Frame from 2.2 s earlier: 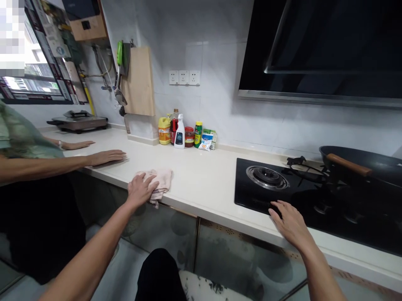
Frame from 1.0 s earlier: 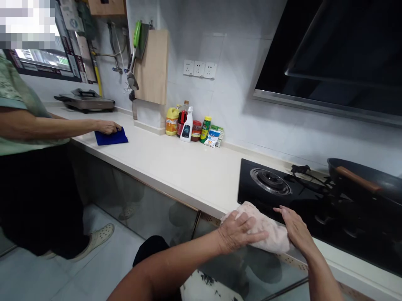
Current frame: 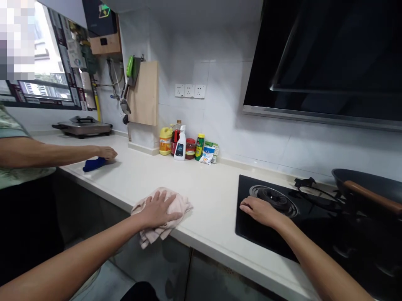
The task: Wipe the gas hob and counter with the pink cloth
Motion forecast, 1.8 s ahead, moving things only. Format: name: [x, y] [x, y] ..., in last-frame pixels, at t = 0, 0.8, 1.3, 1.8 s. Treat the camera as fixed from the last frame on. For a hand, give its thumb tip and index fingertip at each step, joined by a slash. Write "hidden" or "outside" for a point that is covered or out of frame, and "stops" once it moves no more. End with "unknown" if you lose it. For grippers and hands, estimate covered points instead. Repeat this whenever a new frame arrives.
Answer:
pink cloth: [163, 214] [226, 172] [228, 176] [195, 218]
left hand: [180, 214]/[175, 195] [236, 172]/[232, 167] [238, 177]/[236, 172] [204, 225]/[209, 209]
right hand: [241, 207]/[241, 211] [231, 210]/[232, 206] [237, 200]/[235, 201] [246, 196]/[245, 205]

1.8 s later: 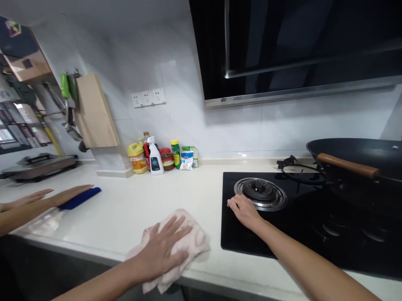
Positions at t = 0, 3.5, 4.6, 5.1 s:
pink cloth: [173, 248] [220, 202] [210, 177] [209, 175]
left hand: [185, 254]/[190, 229] [229, 218]/[230, 204] [222, 174]/[220, 171] [219, 173]/[216, 168]
right hand: [229, 201]/[230, 210] [221, 208]/[223, 215] [220, 208]/[218, 211] [219, 214]/[219, 216]

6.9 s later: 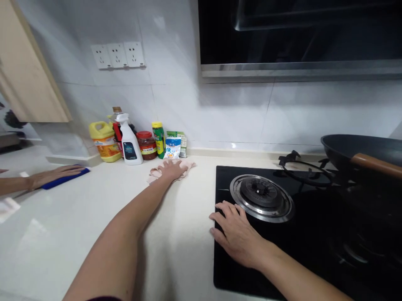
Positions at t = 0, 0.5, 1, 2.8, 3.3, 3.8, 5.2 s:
pink cloth: [171, 171] [164, 225] outside hidden [227, 206] [300, 299] hidden
left hand: [188, 166]/[180, 161] [181, 229]/[181, 208] outside/[180, 275] unknown
right hand: [213, 230]/[211, 221] [215, 230]/[211, 223] [275, 187]/[271, 191] [253, 208]/[256, 213] [289, 181]/[286, 189] [266, 206]/[269, 217] unknown

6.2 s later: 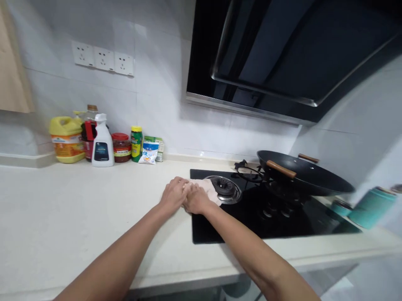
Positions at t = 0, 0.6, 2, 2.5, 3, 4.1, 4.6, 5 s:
pink cloth: hidden [266, 230] [264, 191] [255, 191] [247, 185] [233, 213] [279, 235] [270, 243]
left hand: [189, 184]/[190, 185] [200, 206]/[196, 200] [199, 209]/[197, 202] [201, 210]/[198, 203] [201, 211]/[197, 204] [194, 199]/[193, 204] [195, 205]/[195, 201] [196, 205]/[195, 201]

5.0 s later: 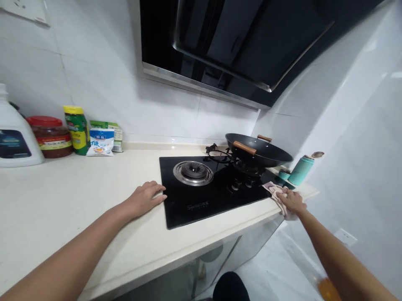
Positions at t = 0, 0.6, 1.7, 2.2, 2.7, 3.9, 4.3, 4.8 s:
pink cloth: [236, 213] [222, 229] [197, 222] [207, 229] [249, 215] outside [199, 248] [249, 229]
left hand: [166, 195]/[165, 191] [164, 202]/[163, 194] [52, 261]/[52, 255] [224, 235]/[214, 204] [267, 235]/[260, 213] outside/[15, 297] [204, 253]/[206, 236] [252, 243]/[256, 226]

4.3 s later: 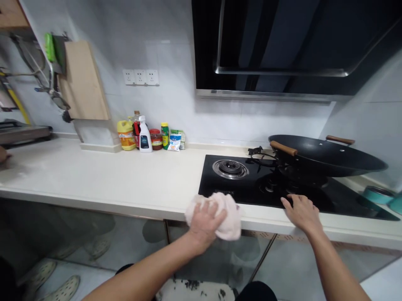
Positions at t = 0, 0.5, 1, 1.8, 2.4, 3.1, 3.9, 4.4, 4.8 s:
pink cloth: [217, 216] [267, 223] [169, 209] [164, 206] [256, 221] [253, 226] [163, 209] [249, 219] [342, 228]
left hand: [220, 221]/[224, 211] [268, 235]/[277, 222] [167, 216]/[172, 205] [163, 218]/[169, 204] [265, 237]/[267, 216] [172, 195]/[175, 190] [154, 185]/[156, 187] [160, 188]/[158, 189] [161, 188]/[158, 188]
right hand: [283, 198]/[287, 197] [288, 198]/[289, 198] [285, 199]/[288, 197] [283, 197]/[285, 195] [300, 204]/[294, 199] [245, 228]/[245, 206] [159, 226]/[156, 202] [248, 228]/[251, 210] [334, 237]/[342, 216]

